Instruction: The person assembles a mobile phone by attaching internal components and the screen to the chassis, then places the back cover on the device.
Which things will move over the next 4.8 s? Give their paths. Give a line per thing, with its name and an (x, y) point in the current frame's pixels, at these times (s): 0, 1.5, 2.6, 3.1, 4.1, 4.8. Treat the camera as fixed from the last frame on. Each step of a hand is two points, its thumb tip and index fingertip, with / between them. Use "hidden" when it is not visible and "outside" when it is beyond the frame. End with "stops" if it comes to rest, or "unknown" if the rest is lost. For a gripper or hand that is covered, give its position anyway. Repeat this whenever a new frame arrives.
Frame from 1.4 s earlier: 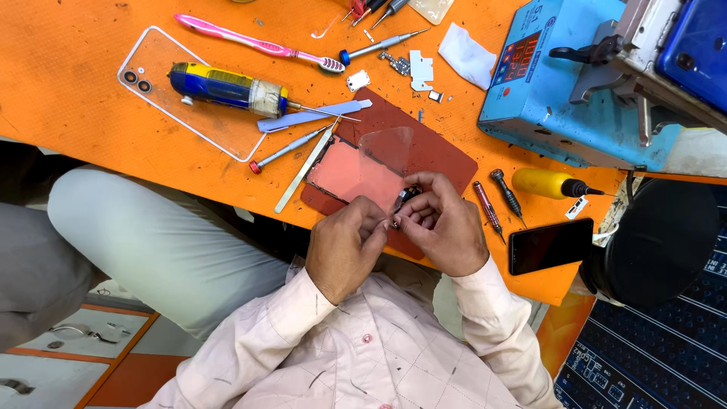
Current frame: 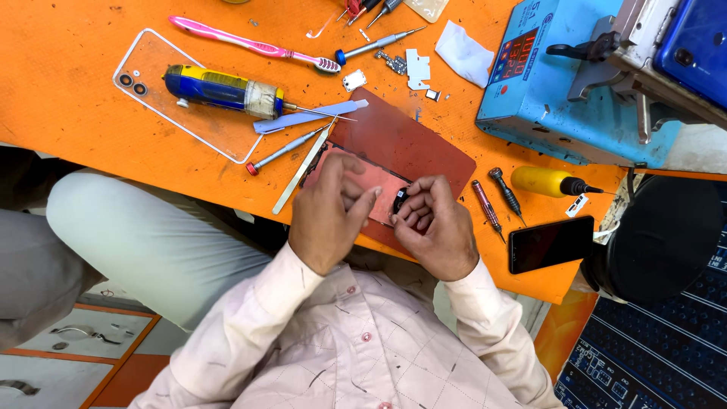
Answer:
phone screen with pink backing: (363, 187) (382, 202) (372, 202) stops
clear plastic film: (376, 152) (402, 106) stops
left hand: (374, 193)/(356, 169) (396, 224)/(402, 174) (388, 221)/(399, 196) (396, 221)/(395, 197) (395, 242)/(401, 210) (401, 247)/(403, 208)
right hand: (397, 219)/(414, 193) (424, 213)/(438, 200) (411, 214)/(422, 211) (413, 210)/(420, 209) (413, 216)/(429, 194) (420, 211)/(447, 211)

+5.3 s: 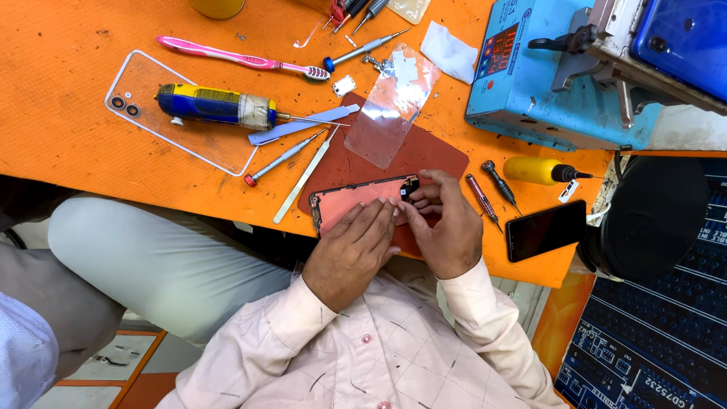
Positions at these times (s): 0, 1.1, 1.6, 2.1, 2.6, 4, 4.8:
phone screen with pink backing: (365, 204) (364, 205) (361, 207) (363, 211) (360, 210) (378, 222) (266, 99)
left hand: (393, 252)/(391, 213) (391, 254)/(389, 209) (376, 249)/(385, 209) (301, 190)/(297, 169) (295, 171)/(291, 151) (354, 200)/(363, 193) (355, 182)/(367, 174)
right hand: (402, 204)/(423, 173) (423, 200)/(439, 192) (406, 218)/(413, 196) (406, 223)/(419, 197) (420, 224)/(425, 208) (431, 231)/(439, 185) (438, 177)/(416, 167)

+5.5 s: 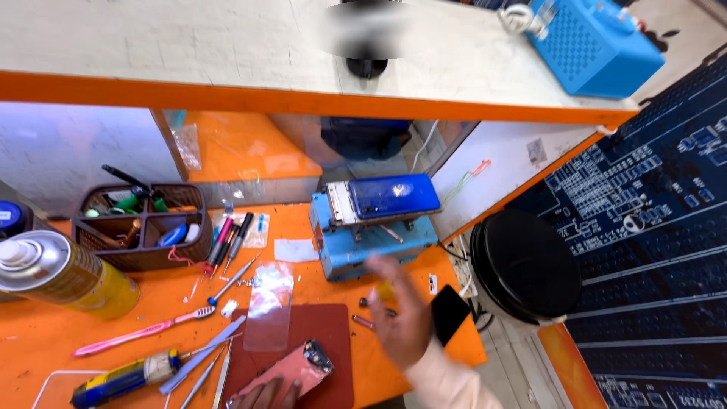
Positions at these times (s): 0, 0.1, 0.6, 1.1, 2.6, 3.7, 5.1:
phone screen with pink backing: (284, 376) (283, 374) (286, 380) (288, 384) outside (262, 404) (264, 407)
left hand: (287, 394)/(293, 378) (284, 397)/(291, 378) (286, 391)/(295, 374) (264, 394)/(277, 378) outside outside/(281, 397) outside/(286, 394)
right hand: (378, 295)/(378, 266) (385, 246)/(403, 206) (348, 251)/(381, 189) (350, 249)/(382, 187) (342, 260)/(370, 199) (300, 396)/(311, 381) (306, 403)/(310, 389)

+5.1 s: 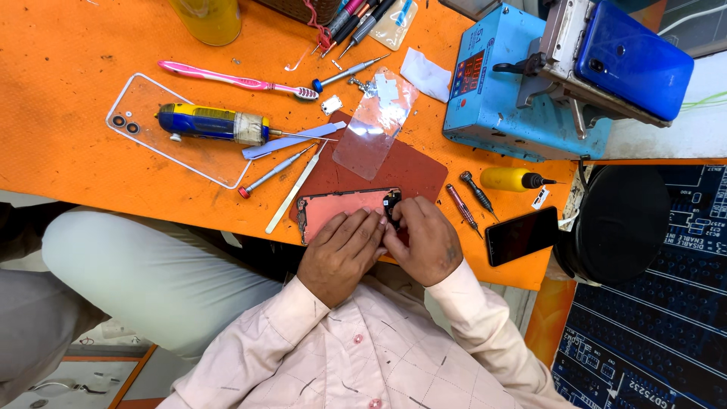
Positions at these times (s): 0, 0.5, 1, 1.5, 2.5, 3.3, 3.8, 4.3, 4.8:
left hand: (377, 250)/(381, 218) (378, 249)/(375, 226) (379, 248)/(376, 225) (380, 266)/(376, 245) (399, 246)/(395, 241) (379, 223)/(385, 222) (378, 223)/(385, 227) (378, 225)/(383, 223) (388, 235)/(385, 216)
right hand: (388, 233)/(398, 224) (387, 217)/(393, 210) (392, 213)/(400, 211) (396, 219)/(403, 217) (400, 228)/(404, 228) (391, 230)/(394, 238) (395, 231)/(396, 238) (392, 227)/(402, 230) (396, 227)/(403, 227)

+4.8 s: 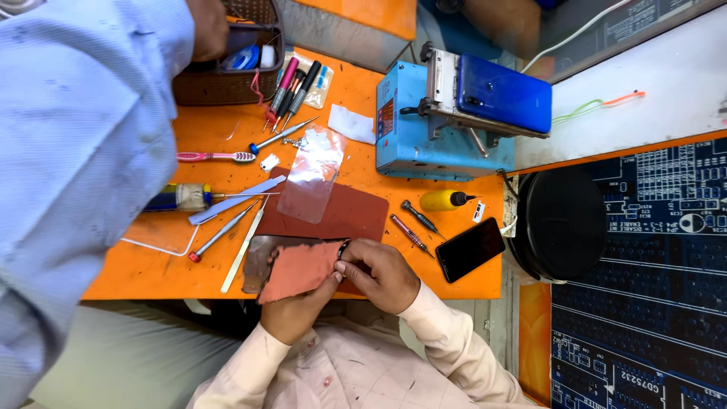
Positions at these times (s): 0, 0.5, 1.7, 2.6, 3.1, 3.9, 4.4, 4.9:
phone screen with pink backing: (303, 269) (295, 258) (293, 267) (287, 262) (282, 258) (291, 275) (282, 263) (280, 256)
left hand: (335, 275)/(329, 258) (323, 265)/(327, 267) (316, 263)/(324, 241) (312, 254)/(316, 253) (309, 251)/(317, 252) (311, 258)/(315, 241) (310, 255)/(314, 249) (310, 252)/(315, 251)
right hand: (341, 266)/(348, 265) (337, 265)/(341, 269) (331, 258)/(335, 261) (330, 258)/(329, 266) (332, 256)/(332, 265) (326, 251)/(326, 252) (327, 254)/(330, 258) (331, 252)/(333, 263)

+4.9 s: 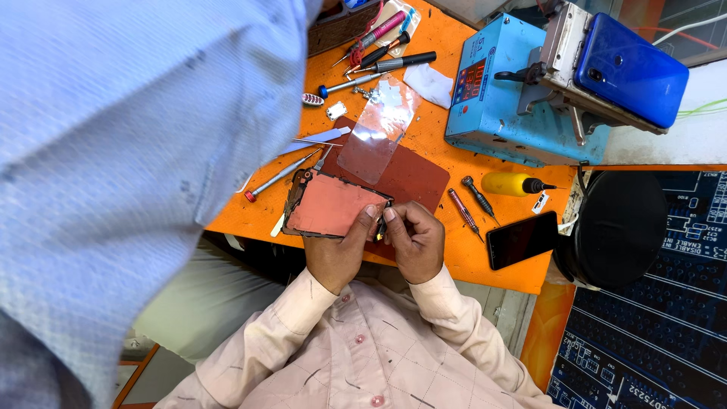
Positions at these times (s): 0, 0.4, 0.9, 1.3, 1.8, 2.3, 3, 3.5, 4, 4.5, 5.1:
phone screen with pink backing: (335, 207) (336, 205) (334, 201) (333, 200) (332, 199) (338, 205) (329, 203) (326, 199) (326, 211) (325, 215) (317, 203)
left hand: (369, 209)/(373, 209) (370, 208)/(371, 208) (374, 204)/(375, 209) (372, 204)/(374, 212) (372, 206)/(376, 205) (379, 214)/(376, 203) (369, 207)/(372, 204) (370, 208)/(373, 202) (368, 205)/(372, 199) (365, 206)/(371, 198) (361, 206)/(362, 197)
right hand: (387, 213)/(385, 224) (394, 213)/(389, 223) (387, 214)/(387, 222) (391, 215)/(386, 223) (394, 217)/(388, 226) (394, 214)/(389, 222) (386, 218)/(383, 222) (391, 216)/(388, 226) (393, 216)/(384, 226) (385, 217)/(388, 220) (397, 218)/(403, 215)

